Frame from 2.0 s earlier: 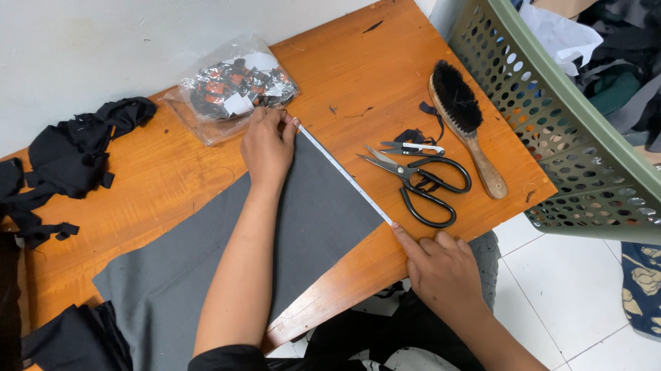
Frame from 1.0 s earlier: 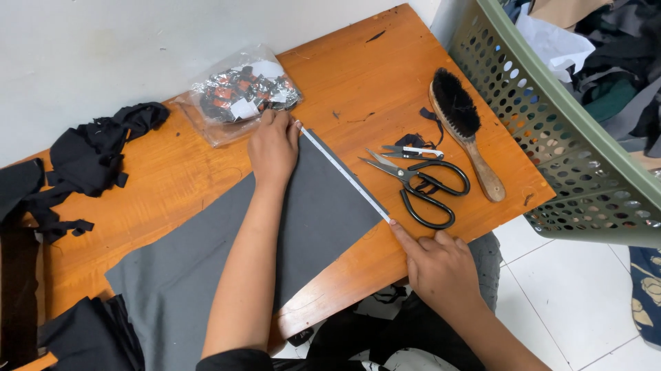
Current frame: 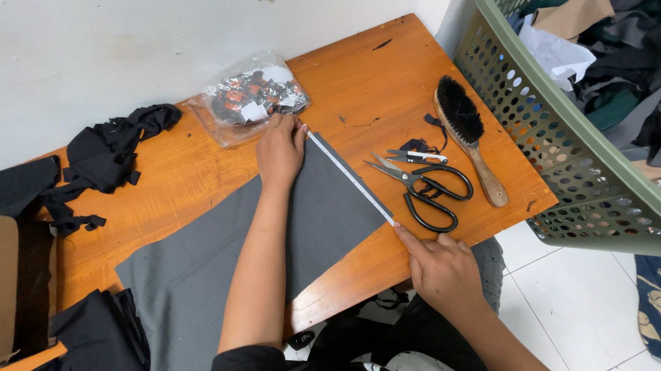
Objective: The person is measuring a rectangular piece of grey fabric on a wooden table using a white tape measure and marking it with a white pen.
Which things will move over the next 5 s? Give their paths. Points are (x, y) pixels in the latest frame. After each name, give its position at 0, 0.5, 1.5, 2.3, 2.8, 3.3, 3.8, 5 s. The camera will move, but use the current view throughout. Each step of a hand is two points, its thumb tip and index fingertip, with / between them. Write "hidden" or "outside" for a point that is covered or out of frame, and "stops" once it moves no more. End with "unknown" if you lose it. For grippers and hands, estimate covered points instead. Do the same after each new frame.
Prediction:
right hand: (418, 250)/(398, 225) (412, 247)/(411, 222) (411, 249)/(409, 225) (412, 249)/(409, 226) (410, 250)/(407, 227) (413, 248)/(402, 219) (417, 252)/(395, 226) (424, 238)/(402, 226)

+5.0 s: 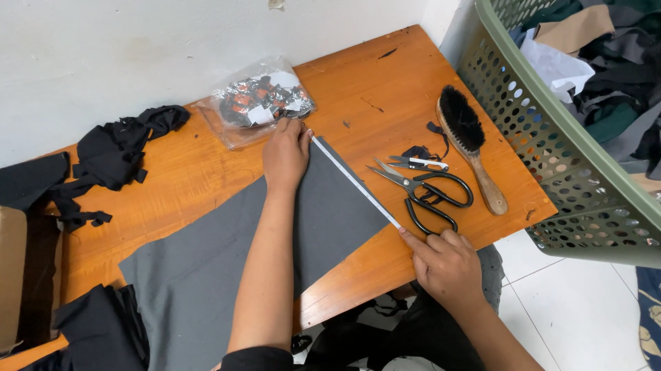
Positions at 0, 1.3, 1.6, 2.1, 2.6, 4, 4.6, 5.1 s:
grey fabric piece: (260, 254) (260, 254) (260, 254) (260, 254) (280, 239) (296, 235) stops
white tape measure: (357, 183) (357, 183) (354, 185) (249, 237) (278, 238) (290, 253) stops
left hand: (308, 131)/(303, 138) (309, 132)/(304, 136) (301, 130)/(297, 140) (175, 181)/(172, 190) (196, 228)/(194, 233) (238, 199)/(234, 205) stops
right hand: (424, 243)/(402, 230) (422, 245)/(402, 238) (426, 254)/(403, 234) (344, 302)/(316, 287) (371, 251)/(353, 246) (370, 321)/(343, 305) (370, 320)/(339, 304) (374, 317)/(340, 303)

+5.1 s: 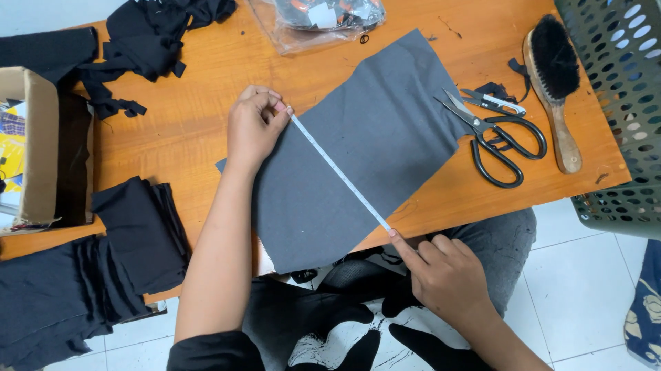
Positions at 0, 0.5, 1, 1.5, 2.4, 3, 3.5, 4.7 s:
grey fabric piece: (347, 157) (348, 159) (315, 158) (285, 158) (289, 157) (305, 171) (323, 181) (304, 175)
white tape measure: (341, 173) (342, 174) (307, 172) (271, 169) (285, 165) (283, 211) (344, 251) (311, 199)
left hand: (287, 111)/(283, 116) (285, 109)/(282, 116) (240, 117)/(237, 125) (205, 108)/(201, 117) (199, 115)/(199, 124) (218, 143)/(217, 150) (269, 217)/(266, 219) (217, 175)/(220, 182)
right hand: (426, 250)/(392, 231) (422, 245)/(393, 231) (389, 240)/(363, 218) (355, 246)/(331, 217) (381, 228)/(360, 205) (340, 278)/(340, 275) (406, 164)/(402, 146) (413, 223)/(395, 218)

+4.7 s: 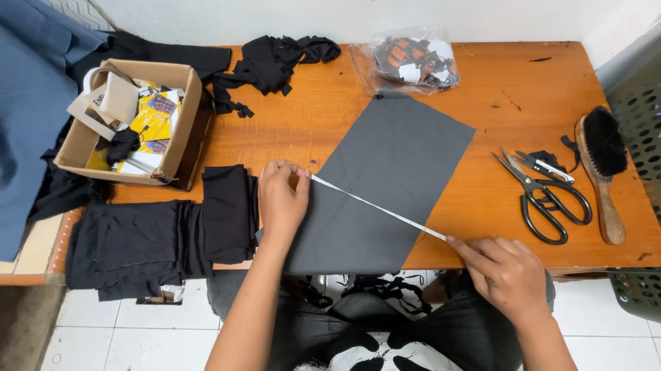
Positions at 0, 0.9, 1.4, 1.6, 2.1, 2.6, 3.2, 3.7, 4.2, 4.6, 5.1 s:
right hand: (464, 247)/(450, 238) (457, 249)/(440, 244) (453, 254)/(439, 239) (452, 256)/(437, 249) (454, 257)/(436, 250) (457, 255)/(437, 249) (461, 251)/(441, 249) (454, 258)/(438, 248) (444, 259)/(438, 240) (438, 255)/(433, 247) (440, 253)/(436, 249)

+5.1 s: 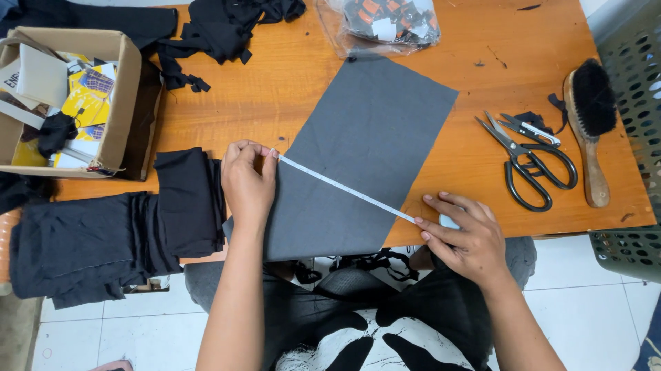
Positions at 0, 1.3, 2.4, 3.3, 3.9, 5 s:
grey fabric piece: (344, 165) (370, 184) (386, 178) (386, 178) (369, 171) (374, 167)
white tape measure: (352, 191) (396, 240) (396, 220) (396, 213) (441, 256) (533, 292)
left hand: (272, 152)/(267, 159) (347, 272)/(346, 275) (307, 218)/(311, 223) (310, 202)/(307, 207) (350, 186)/(351, 145) (388, 187)/(377, 145)
right hand: (421, 231)/(417, 226) (452, 208)/(450, 204) (484, 219)/(479, 219) (474, 223)/(465, 218) (513, 307)/(504, 311) (604, 339)/(604, 334)

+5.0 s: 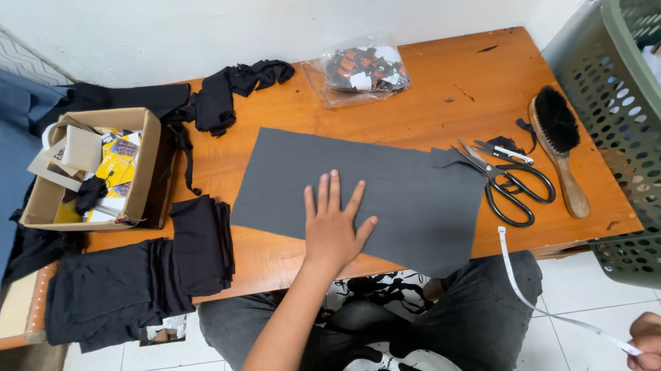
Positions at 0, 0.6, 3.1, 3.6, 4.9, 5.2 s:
grey fabric piece: (359, 201) (362, 193) stops
white tape measure: (545, 313) (541, 308) (451, 284) (431, 333) (370, 231) (369, 229)
left hand: (376, 217)/(362, 181) (403, 194)/(369, 170) outside/(455, 365) (359, 331)/(356, 336) (320, 159)/(319, 167) (318, 160)/(318, 166)
right hand: (626, 358)/(625, 352) (622, 329)/(612, 348) (450, 346)/(440, 362) (507, 341)/(507, 344) (405, 283)/(405, 303) (406, 281)/(408, 300)

